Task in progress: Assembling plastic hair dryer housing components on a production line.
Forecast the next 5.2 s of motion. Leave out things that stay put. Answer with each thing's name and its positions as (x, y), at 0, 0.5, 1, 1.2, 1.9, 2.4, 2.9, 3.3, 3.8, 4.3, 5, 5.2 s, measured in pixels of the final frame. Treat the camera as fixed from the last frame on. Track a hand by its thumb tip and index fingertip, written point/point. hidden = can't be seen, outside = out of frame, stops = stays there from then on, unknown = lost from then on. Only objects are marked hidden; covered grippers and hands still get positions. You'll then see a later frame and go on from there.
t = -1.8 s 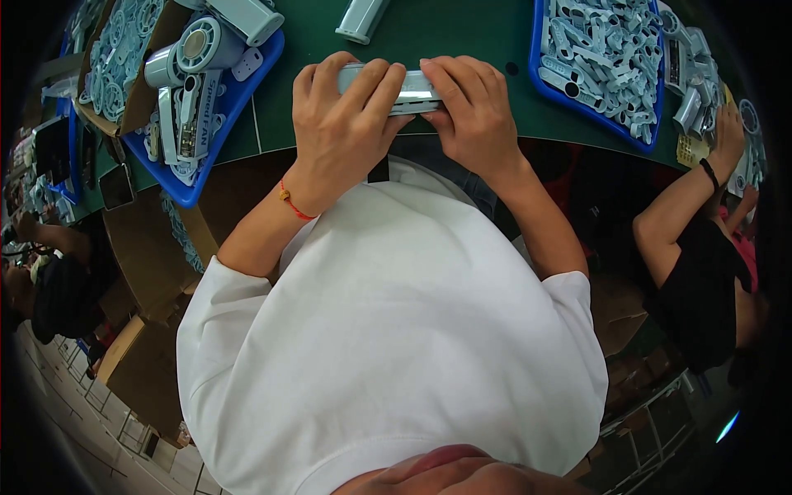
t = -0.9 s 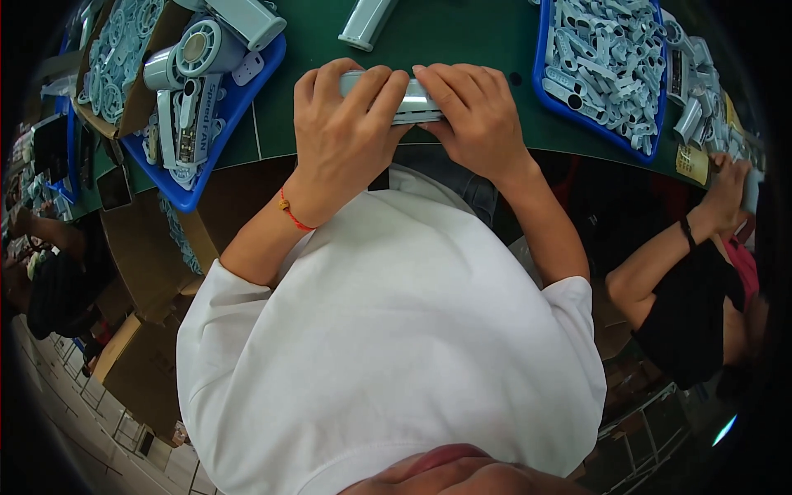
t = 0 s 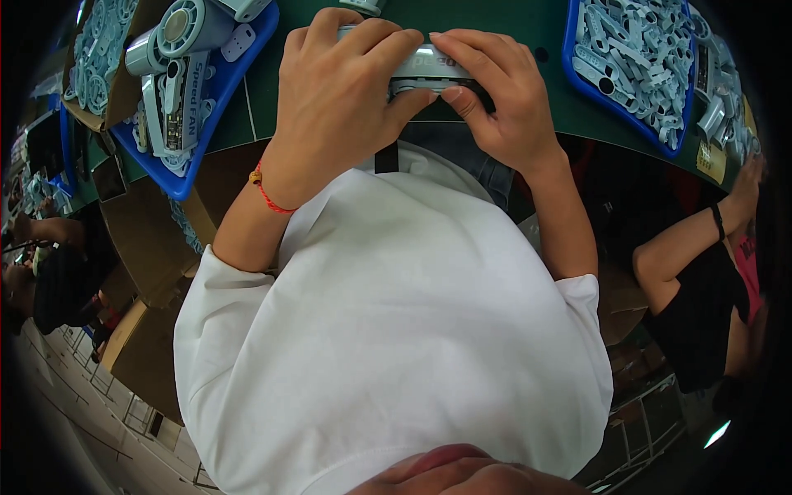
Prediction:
light blue dryer housing: hidden hidden hidden hidden hidden hidden hidden hidden hidden (400, 18) (430, 37) (434, 35)
small light blue switch cover: hidden hidden hidden hidden hidden hidden hidden hidden (475, 61) (518, 80) (445, 92) (449, 88)
right hand: (442, 90)/(434, 41) (439, 98)/(431, 44) (441, 92)/(436, 49) (441, 96)/(431, 50) outside (594, 9)/outside (604, 18)/(603, 5) (586, 29)/(588, 21) (480, 77)/(460, 34) (517, 88)/(518, 41) (443, 95)/(454, 79) (444, 82)/(455, 72)

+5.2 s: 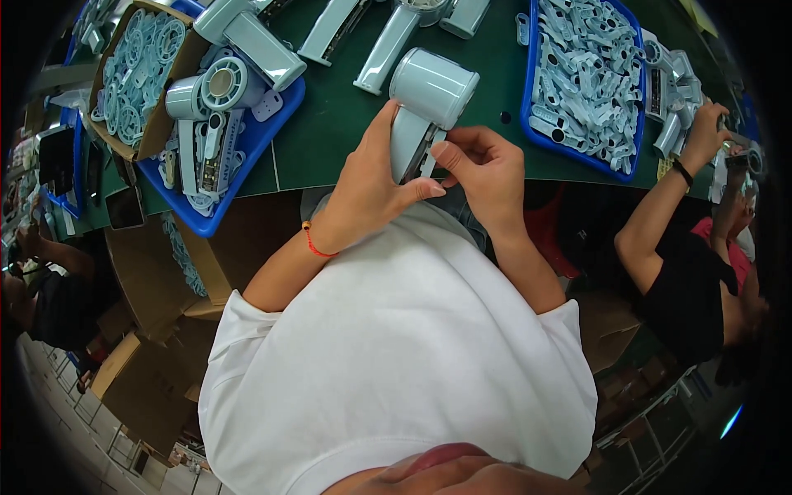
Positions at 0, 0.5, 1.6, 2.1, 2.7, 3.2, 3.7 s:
light blue dryer housing: (423, 116) (422, 110) (422, 106) (427, 108) (440, 106) (423, 117) (428, 114)
left hand: (436, 187)/(397, 101) (434, 172)/(396, 98) (430, 166)/(395, 95) (427, 162)/(403, 103) (402, 186)/(404, 166) (411, 141)/(430, 99) (419, 135)/(433, 98)
right hand: (430, 147)/(437, 137) (431, 138)/(435, 133) (433, 129)/(437, 128) (427, 130)/(430, 132) (419, 156)/(453, 91) (443, 150)/(452, 106) (441, 139)/(449, 101)

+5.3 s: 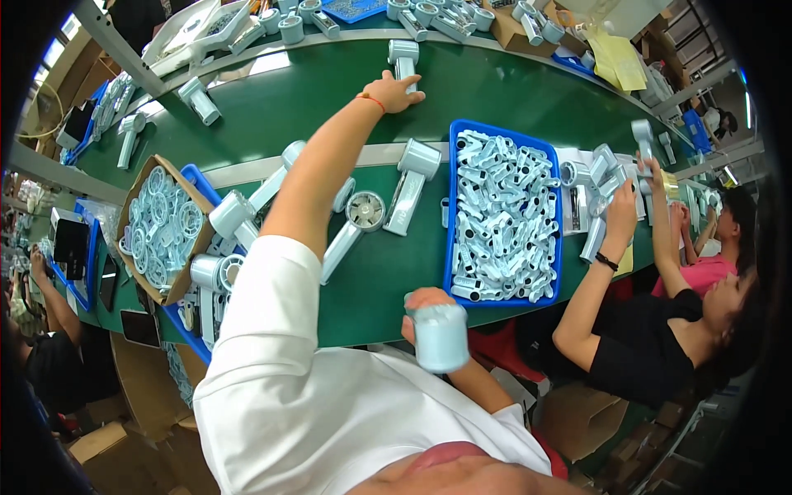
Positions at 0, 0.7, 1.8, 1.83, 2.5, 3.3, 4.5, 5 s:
light blue dryer housing: (438, 334) (426, 312) (385, 329) (385, 331) (384, 326) (398, 334) (370, 332) (370, 329)
light blue dryer housing: (403, 62) (320, 194) (287, 251) stops
left hand: (419, 98)/(416, 75) (344, 249)/(345, 211) (393, 342)/(370, 294) (393, 343)/(371, 294) (387, 333)/(369, 290) (381, 341)/(377, 299) (373, 320)/(377, 297) (370, 317)/(374, 291)
right hand: (402, 313)/(411, 309) (391, 311)/(401, 289) (396, 324)/(384, 300) (396, 324)/(383, 302) (394, 308)/(396, 311) (381, 324)/(386, 291) (386, 318)/(392, 293) (391, 320)/(389, 292)

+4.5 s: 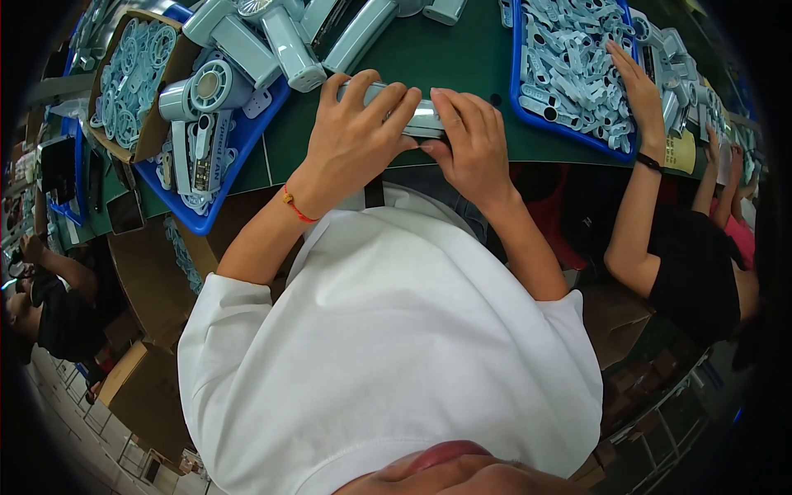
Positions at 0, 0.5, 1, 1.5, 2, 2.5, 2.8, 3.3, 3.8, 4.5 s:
light blue dryer housing: hidden hidden outside outside outside outside hidden (393, 100) (396, 83) (412, 79)
small light blue switch cover: hidden hidden hidden hidden hidden (480, 89) (464, 101) (436, 124) (424, 124) (429, 120)
left hand: (407, 135)/(415, 96) (404, 130)/(411, 84) outside outside outside outside unknown
right hand: (426, 133)/(435, 95) (433, 139)/(432, 92) (462, 80)/(465, 37) (550, 27)/(548, 7) (557, 6)/outside (493, 104)/(489, 82) (473, 135)/(462, 111) (452, 135)/(445, 109) (424, 125)/(427, 101) (431, 113)/(433, 105)

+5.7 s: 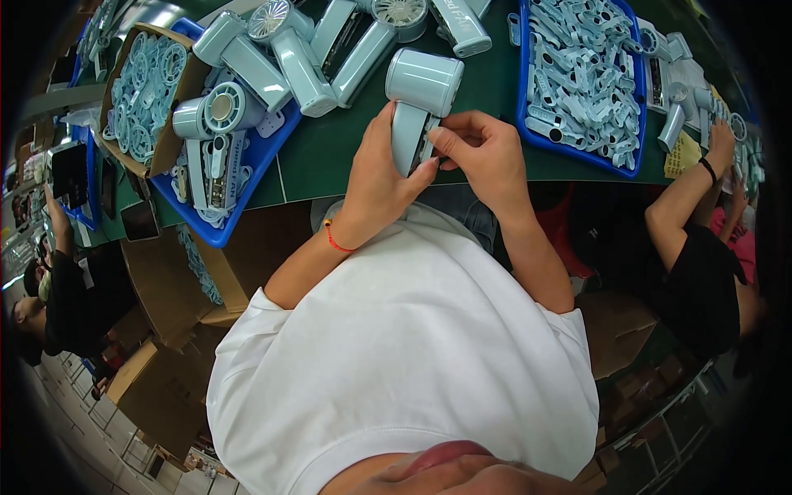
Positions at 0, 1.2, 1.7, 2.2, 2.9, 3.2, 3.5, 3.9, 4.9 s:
light blue dryer housing: (417, 109) (428, 106) (410, 136) (417, 134) (415, 132) (418, 132) (415, 133) (450, 126) (428, 140)
small light blue switch cover: (428, 139) (437, 139) hidden hidden hidden hidden hidden (456, 146) hidden
left hand: (432, 164)/(395, 102) (433, 173)/(420, 109) (422, 166)/(426, 131) (417, 154)/(430, 119) (413, 150)/(426, 118) (421, 147)/(427, 116) (417, 153)/(428, 119) (454, 192)/(425, 105) (418, 163)/(413, 119)
right hand: (431, 130)/(436, 128) (423, 149)/(429, 102) (428, 165)/(427, 117) (436, 158)/(442, 117) (438, 154)/(440, 112) (437, 154)/(441, 117) (441, 157)/(438, 114) (455, 162)/(450, 105) (450, 152)/(429, 114)

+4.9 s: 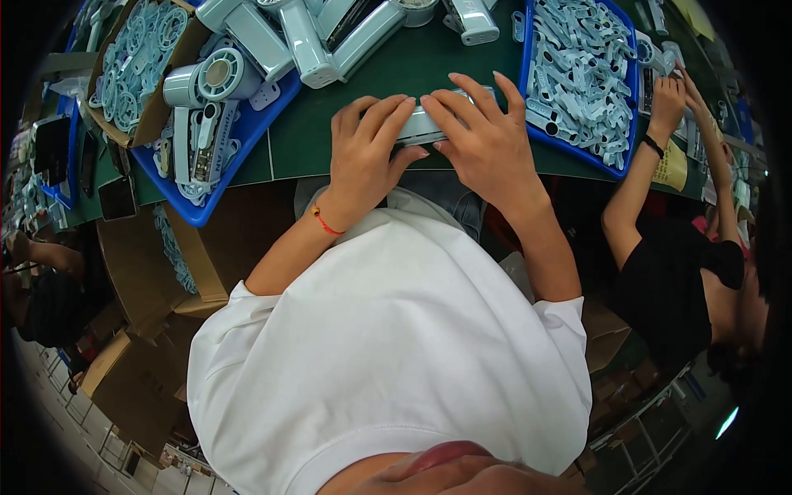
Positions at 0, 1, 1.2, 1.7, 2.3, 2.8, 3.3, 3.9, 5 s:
light blue dryer housing: (433, 119) (456, 102) (446, 98) (419, 86) (425, 90) (430, 77) (395, 106) (410, 90) (431, 122)
small light blue switch cover: hidden (442, 130) (434, 126) (410, 115) hidden hidden hidden (397, 124) (405, 155)
left hand: (413, 149)/(414, 102) (435, 159)/(416, 97) (434, 161)/(421, 84) (445, 146)/(423, 93) (416, 129)/(425, 106) (442, 133)/(426, 73) (404, 152)/(386, 94) (419, 145)/(399, 90) (423, 171)/(413, 110)
right hand: (446, 139)/(430, 99) (427, 146)/(441, 106) (433, 143)/(434, 110) (453, 128)/(440, 83) (458, 129)/(451, 91) (459, 116)/(445, 79) outside outside outside

